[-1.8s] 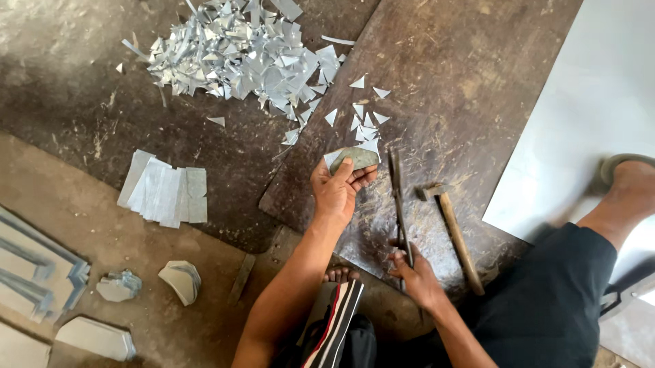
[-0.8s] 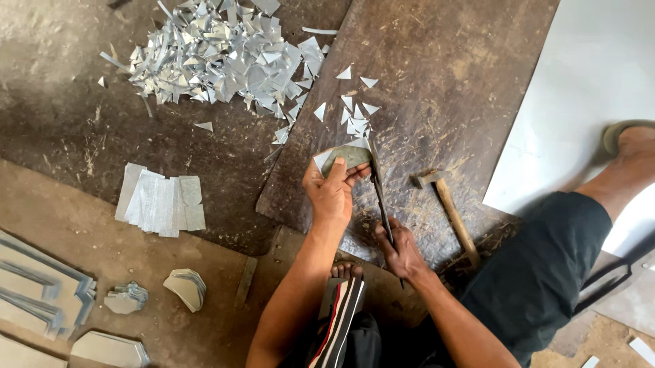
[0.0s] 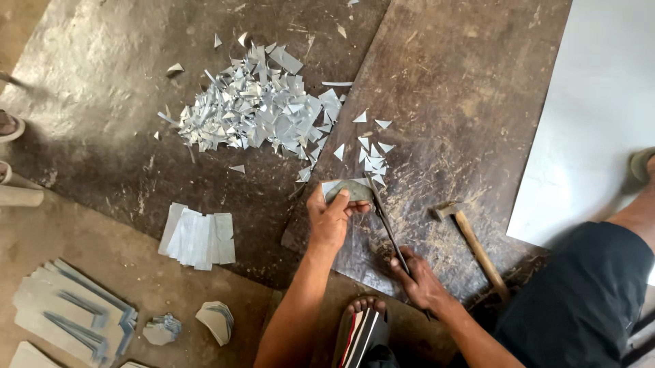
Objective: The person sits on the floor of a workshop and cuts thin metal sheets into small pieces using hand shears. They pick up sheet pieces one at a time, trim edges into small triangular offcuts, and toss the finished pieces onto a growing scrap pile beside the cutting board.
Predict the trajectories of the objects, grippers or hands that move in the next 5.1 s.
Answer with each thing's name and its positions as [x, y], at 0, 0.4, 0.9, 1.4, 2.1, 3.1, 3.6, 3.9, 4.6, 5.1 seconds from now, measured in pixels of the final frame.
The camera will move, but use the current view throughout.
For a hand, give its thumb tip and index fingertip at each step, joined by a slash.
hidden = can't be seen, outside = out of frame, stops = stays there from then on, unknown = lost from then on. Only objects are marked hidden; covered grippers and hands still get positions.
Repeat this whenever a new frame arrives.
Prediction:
long metal hand shears: [389, 231] [390, 241] [378, 239] [380, 242] [378, 225] [402, 274] [397, 269] [396, 273] [413, 241] [400, 241]
curved grey-green metal template: [350, 191] [348, 198] [336, 197] [342, 208] [344, 194] [392, 241] [356, 234] [356, 232] [355, 207] [370, 197]
small trimmed silver metal piece: [334, 188] [333, 192] [327, 185] [331, 195] [335, 180] [398, 229] [359, 222] [359, 221] [360, 196] [371, 186]
left hand: [344, 188]/[347, 184] [343, 196]/[345, 193] [336, 192]/[337, 187] [342, 206]/[343, 198] [344, 189]/[346, 175] [394, 240]/[394, 234] [356, 230]/[359, 234] [354, 230]/[356, 237] [353, 204]/[356, 208] [371, 196]/[372, 198]
right hand: [393, 259]/[393, 260] [393, 268]/[393, 264] [389, 266]/[397, 274] [390, 271]/[388, 264] [387, 256]/[390, 257] [402, 251]/[404, 251] [412, 303]/[421, 294] [414, 303]/[419, 301] [419, 280]/[419, 278] [407, 274]/[401, 263]

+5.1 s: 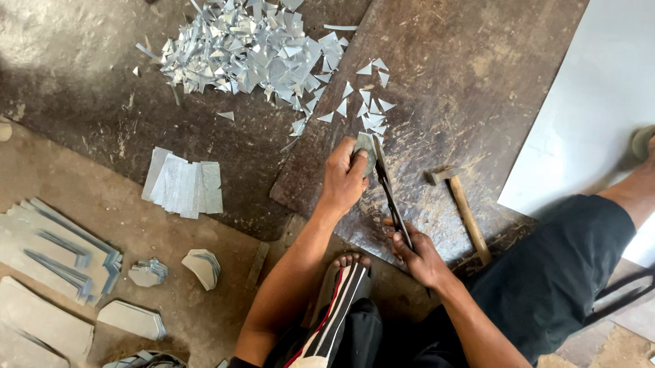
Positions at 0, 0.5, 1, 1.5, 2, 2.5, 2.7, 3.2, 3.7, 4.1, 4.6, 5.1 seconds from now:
long metal hand shears: [391, 201] [390, 202] [387, 198] [386, 197] [383, 198] [381, 199] [379, 199] [378, 204] [377, 204] [343, 135] [373, 208] [377, 223]
curved grey-green metal template: [365, 154] [367, 157] [362, 156] [365, 166] [361, 172] [356, 174] [350, 172] [346, 180] [346, 183] [292, 98] [331, 190] [364, 206]
small trimmed silver metal piece: [367, 142] [369, 145] hidden hidden hidden hidden hidden hidden hidden hidden hidden [348, 196]
left hand: [366, 153]/[367, 155] [366, 154]/[367, 155] [363, 153]/[363, 156] [366, 164]/[364, 169] [363, 170]/[359, 176] [357, 176]/[359, 176] [352, 173]/[350, 178] [348, 180]/[345, 182] [347, 186]/[351, 184] [295, 95]/[304, 88] [331, 185]/[338, 178] [353, 198]/[359, 197]
right hand: [394, 234]/[389, 223] [390, 231]/[387, 218] [387, 221]/[392, 234] [386, 224]/[386, 225] [385, 227]/[385, 228] [385, 229]/[385, 230] [382, 229]/[385, 232] [382, 233]/[384, 236] [382, 237]/[382, 233] [349, 166]/[365, 178] [385, 242]/[399, 224] [371, 212]/[375, 206]

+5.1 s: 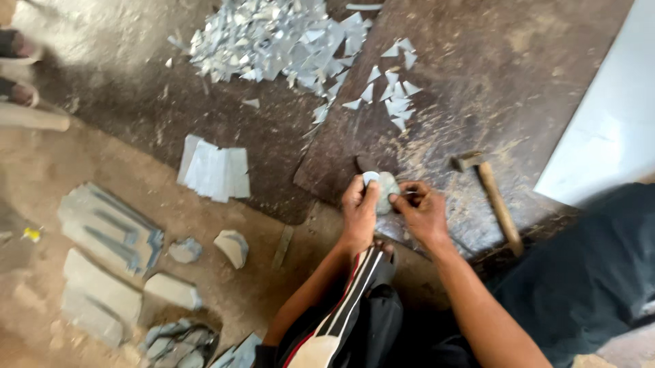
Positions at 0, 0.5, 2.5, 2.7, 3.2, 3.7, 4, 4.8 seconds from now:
long metal hand shears: [394, 227] [394, 227] [394, 227] [394, 227] [394, 227] [394, 227] [394, 196] [395, 194]
curved grey-green metal template: [387, 192] [415, 212] hidden hidden hidden hidden hidden hidden
small trimmed silver metal piece: [370, 182] [233, 244] stops
rectangular metal template with a few strips: [237, 173] [237, 173] [237, 173] [237, 173] [237, 173] [237, 173] [239, 171] [247, 163]
left hand: [374, 183]/[381, 183] [226, 231]/[215, 230] [161, 359]/outside [236, 267]/[224, 261] [419, 253]/[421, 243] [246, 174]/[226, 170] [242, 161]/[192, 149] [255, 179]/[239, 167]
right hand: [394, 198]/[399, 192] [422, 219]/[426, 212] [500, 219]/[513, 215] [462, 212]/[483, 205] [492, 220]/[505, 226] [485, 198]/[505, 190] [402, 216]/[418, 210] [400, 215]/[414, 216]

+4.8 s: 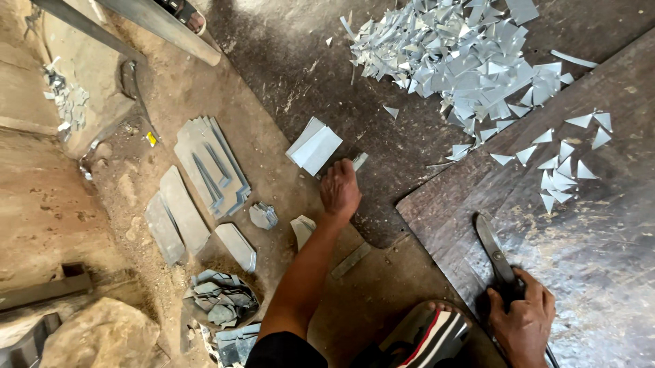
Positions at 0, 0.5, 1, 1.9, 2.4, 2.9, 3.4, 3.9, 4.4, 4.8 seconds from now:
long metal hand shears: [506, 274] [506, 276] [504, 274] [613, 319] stops
stack of rectangular metal strips: [314, 146] [324, 137] [331, 141] [495, 253] [495, 281] [403, 170] [402, 173] [405, 174] [508, 219] [518, 223]
left hand: [353, 180]/[345, 163] [326, 152]/[304, 117] [331, 151]/[322, 138] [478, 247]/[469, 230] [462, 296]/[490, 248] [400, 183]/[390, 155] [390, 191]/[385, 161] [388, 186]/[381, 161] [473, 231]/[474, 206] [470, 226]/[469, 198]
right hand: [492, 293]/[508, 303] [498, 292]/[513, 297] [496, 289]/[511, 299] [517, 274]/[534, 260] [480, 276]/[482, 267] [495, 297]/[498, 290] [493, 304]/[494, 300] [493, 300]/[491, 298] stops

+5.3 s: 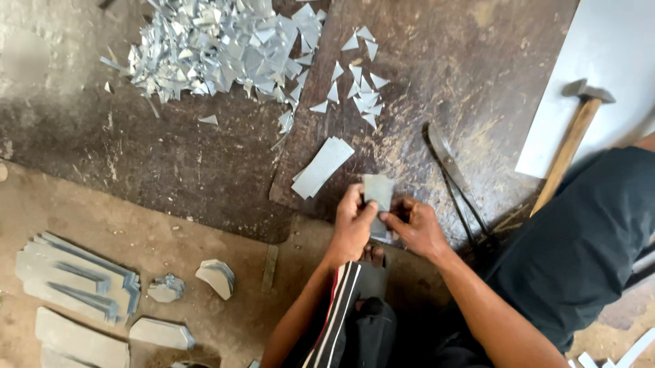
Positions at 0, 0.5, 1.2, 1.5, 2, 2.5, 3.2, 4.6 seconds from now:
rectangular metal template with a few strips: [378, 201] [391, 98] [279, 25] [386, 40] [283, 115] [217, 81] [256, 54] outside
cluster of triangular metal offcuts: [360, 84] [360, 84] [286, 35] hidden hidden hidden hidden hidden
pile of silver metal scraps: [220, 51] [220, 51] [220, 51] [220, 51] [220, 51] [203, 29] [198, 25] [192, 36]
left hand: [375, 198]/[374, 183] [402, 102]/[405, 91] [276, 35]/[271, 6] [379, 60]/[382, 36] [281, 106]/[277, 95] [222, 92]/[215, 72] [262, 55]/[249, 42] outside
right hand: [383, 216]/[385, 210] [418, 226]/[418, 224] [422, 224]/[422, 223] [433, 225]/[430, 225] [421, 220]/[419, 219] [427, 221]/[425, 220] [421, 218]/[418, 220] [417, 216]/[418, 225]

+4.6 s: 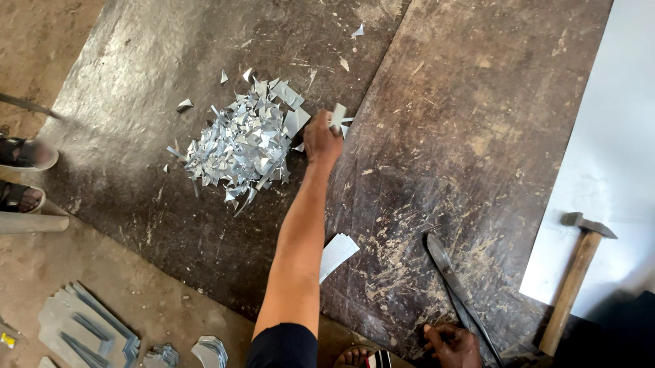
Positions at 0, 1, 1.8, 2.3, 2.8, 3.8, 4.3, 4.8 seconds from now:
stack of rectangular metal strips: [336, 256] [336, 256] [336, 256] [336, 256] [336, 256] [330, 244] stops
rectangular metal template with a few strips: [336, 119] [334, 121] [388, 312] [384, 319] [412, 323] [422, 295] [409, 293] [394, 291]
left hand: [334, 122]/[330, 112] [329, 121]/[326, 109] [385, 308]/[379, 297] [369, 308]/[366, 306] [380, 303]/[388, 293] [320, 249]/[315, 245] [398, 298]/[395, 291] [398, 298]/[400, 286]
right hand: [425, 324]/[426, 335] [423, 321]/[424, 330] [394, 326]/[398, 316] [403, 331]/[403, 321] [412, 332]/[409, 319] [402, 293]/[407, 281] [393, 293]/[397, 277] [386, 297]/[389, 275]

